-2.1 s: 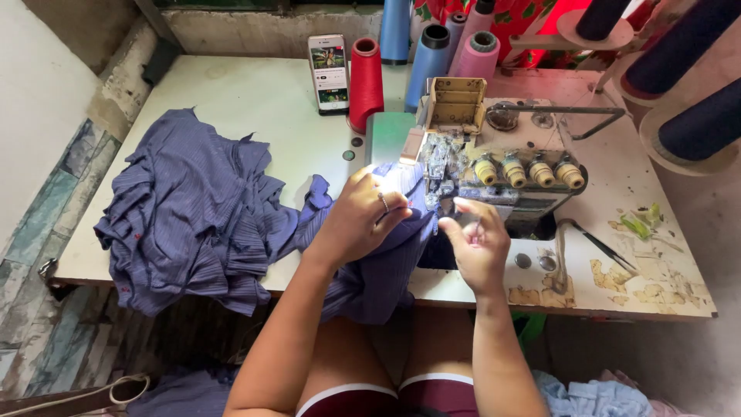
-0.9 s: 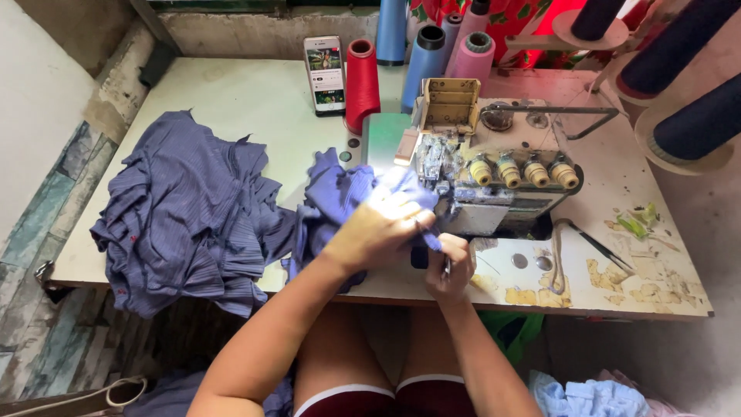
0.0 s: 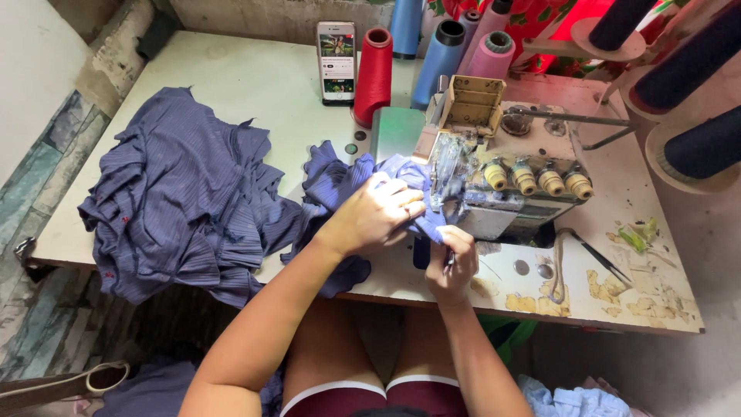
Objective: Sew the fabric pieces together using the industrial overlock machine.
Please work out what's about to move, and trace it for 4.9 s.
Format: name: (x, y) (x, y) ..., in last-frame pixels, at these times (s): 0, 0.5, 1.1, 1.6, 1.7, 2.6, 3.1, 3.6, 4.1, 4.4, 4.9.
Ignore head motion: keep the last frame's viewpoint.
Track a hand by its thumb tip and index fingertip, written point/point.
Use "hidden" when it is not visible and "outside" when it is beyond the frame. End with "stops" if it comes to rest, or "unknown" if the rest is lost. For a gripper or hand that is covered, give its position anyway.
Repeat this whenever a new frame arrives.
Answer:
purple ribbed garment piece: (345, 208) (342, 207) (345, 205) (342, 211) (343, 210) (354, 215) (345, 220) (346, 212) (355, 226) (353, 225) (362, 221)
small metal thread snips: (449, 262) (450, 256) (437, 254) (436, 270) (437, 266) (446, 247) stops
left hand: (413, 228)/(421, 207) (418, 203)/(421, 204) (418, 254)/(413, 245) (417, 213)/(415, 201) (416, 208)/(418, 191) (413, 263)/(412, 257) (416, 217)/(412, 211) (396, 225)/(390, 221) (426, 258)/(421, 266) (430, 251)/(433, 238) (410, 255)/(403, 252)
right hand: (437, 234)/(442, 237) (436, 236)/(441, 236) (417, 241)/(421, 238) (419, 248)/(424, 251) (420, 243)/(426, 245) (425, 236)/(433, 229) (428, 234)/(431, 233) (425, 231)/(433, 221) (426, 241)/(427, 234) (426, 238)/(425, 237) (424, 238)/(429, 227)

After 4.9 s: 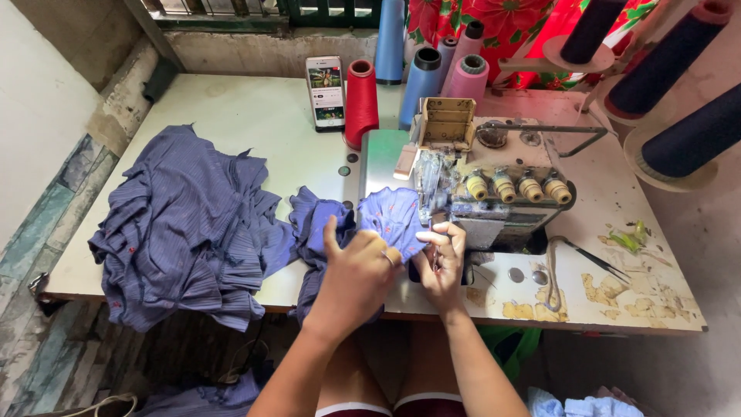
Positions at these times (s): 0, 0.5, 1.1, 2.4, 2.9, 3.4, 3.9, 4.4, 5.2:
purple ribbed garment piece: (353, 237) (349, 243) (344, 247) (349, 258) (364, 259) (334, 315) (291, 393) outside outside
small metal thread snips: (435, 259) (436, 262) (436, 263) hidden (470, 256) (404, 265) (418, 276) (87, 392) (335, 387)
left hand: (400, 267)/(393, 265) (419, 268)/(415, 271) (424, 241)/(417, 238) (400, 209)/(386, 195) (330, 208)/(333, 202) (335, 313)/(310, 245) outside outside (202, 379)/(194, 369)
right hand: (415, 250)/(419, 240) (416, 253)/(422, 242) (421, 249)/(426, 242) (418, 232)/(428, 242) (434, 242)/(453, 230) (369, 236)/(352, 252) (365, 280)/(364, 273) (117, 357)/outside (331, 394)/(322, 382)

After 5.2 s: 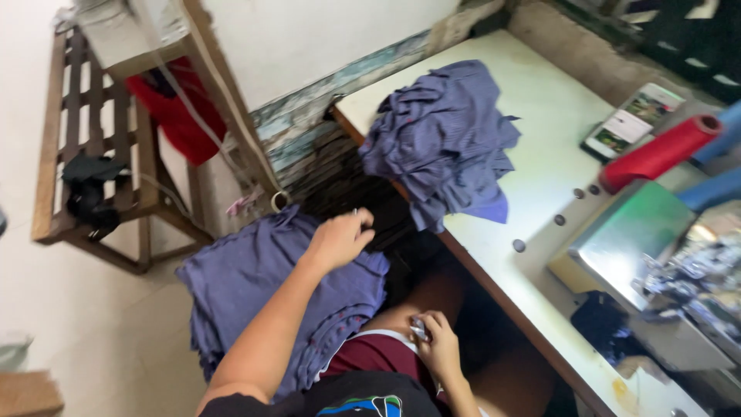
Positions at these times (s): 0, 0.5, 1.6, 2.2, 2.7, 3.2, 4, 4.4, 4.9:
purple ribbed garment piece: (442, 137) (450, 133) (512, 220) (508, 218) (525, 247) (547, 266) (547, 256) (562, 250) (555, 245)
small metal thread snips: (419, 330) (451, 335) (551, 320) (541, 331) (602, 366) (615, 347) (604, 312) (604, 316) (606, 320)
left hand: (370, 235)/(369, 225) (429, 125)/(433, 117) (514, 315)/(494, 297) (517, 293)/(494, 294) (513, 266)/(518, 269) (643, 268)/(639, 256) (645, 257)/(657, 253) (611, 237)/(604, 221) (534, 267)/(525, 267)
right hand: (412, 332)/(414, 318) (446, 328)/(443, 322) (536, 296)/(525, 313) (525, 299)/(528, 298) (597, 339)/(581, 335) (615, 336)/(643, 327) (623, 304)/(623, 285) (617, 304)/(622, 285) (616, 307)/(617, 289)

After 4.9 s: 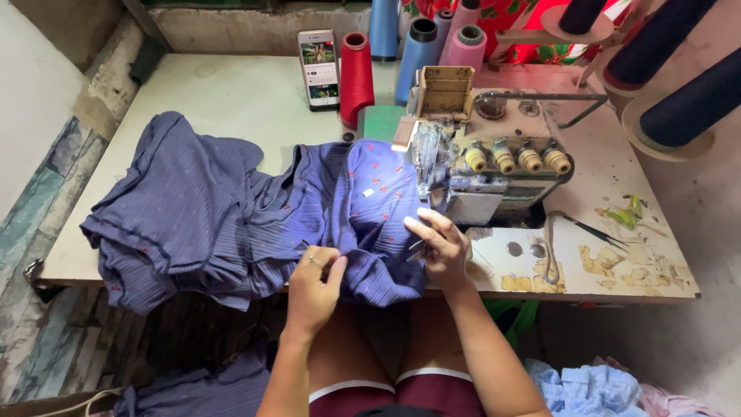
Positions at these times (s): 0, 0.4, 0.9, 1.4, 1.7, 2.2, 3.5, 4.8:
purple ribbed garment piece: (347, 220) (352, 232) (352, 214) (354, 207) (353, 206) (354, 194) (353, 186) (352, 199)
left hand: (345, 258)/(340, 265) (330, 292)/(330, 256) (296, 218)/(286, 201) (319, 227)/(310, 215) (318, 228)/(310, 215) (302, 216)/(294, 210) (286, 201)/(279, 191) (396, 282)/(389, 280)
right hand: (415, 234)/(405, 221) (402, 240)/(404, 223) (411, 235)/(402, 222) (419, 224)/(413, 209) (413, 224)/(421, 207) (407, 229)/(413, 212) (413, 230)/(414, 214) (412, 238)/(406, 232)

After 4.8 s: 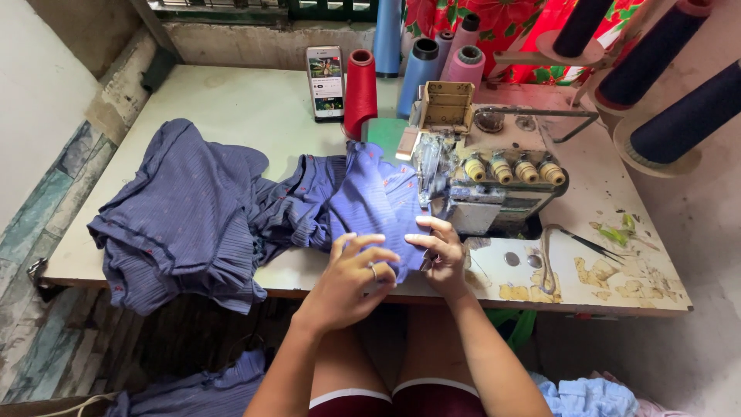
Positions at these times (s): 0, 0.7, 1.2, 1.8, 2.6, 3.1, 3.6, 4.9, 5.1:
purple ribbed garment piece: (353, 206) (355, 199) (357, 196) (345, 197) (341, 192) stops
small metal thread snips: (430, 259) (428, 253) (426, 252) (427, 249) (578, 172) hidden hidden (417, 76) (416, 74)
left hand: (394, 287)/(387, 285) (373, 199)/(374, 195) (353, 199)/(350, 202) (405, 188)/(410, 189) (424, 196)/(424, 167) (419, 191)/(422, 167) (417, 195)/(421, 170) (421, 175)/(410, 177) (393, 169)/(391, 166)
right hand: (410, 245)/(405, 238) (407, 242)/(413, 236) (405, 240)/(414, 233) (409, 237)/(414, 233) (562, 174)/(564, 158) (565, 172)/(569, 176) (656, 154)/(633, 165) (418, 105)/(430, 96) (416, 102)/(430, 92)

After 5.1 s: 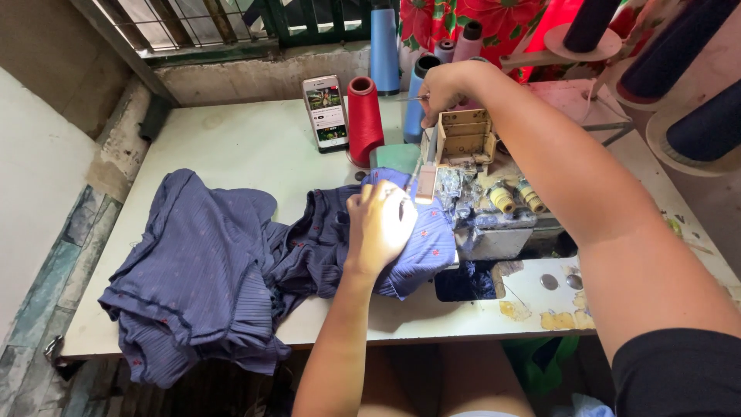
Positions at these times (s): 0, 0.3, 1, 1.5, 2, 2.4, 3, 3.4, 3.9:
purple ribbed garment piece: (353, 237) (349, 239) (351, 240) (348, 242) (354, 239) (351, 235) (352, 237) (353, 241) (371, 252)
small metal thread snips: (419, 98) (429, 142) (454, 250) (492, 200) (543, 131) (430, 85) (410, 102) (428, 183) (453, 296)
left hand: (407, 206)/(404, 202) (428, 214)/(433, 206) (430, 228)/(425, 225) (415, 214)/(405, 192) (418, 200)/(404, 184) (422, 212)/(423, 207) (428, 213)/(425, 222) (415, 230)/(421, 220) (394, 321)/(393, 318)
right hand: (423, 128)/(436, 116) (421, 47)/(452, 66) (448, 241)/(461, 253) (465, 252)/(472, 252) (514, 122)/(538, 149) (420, 103)/(438, 113) (412, 128)/(430, 121) outside/(570, 35) (440, 278)/(431, 261)

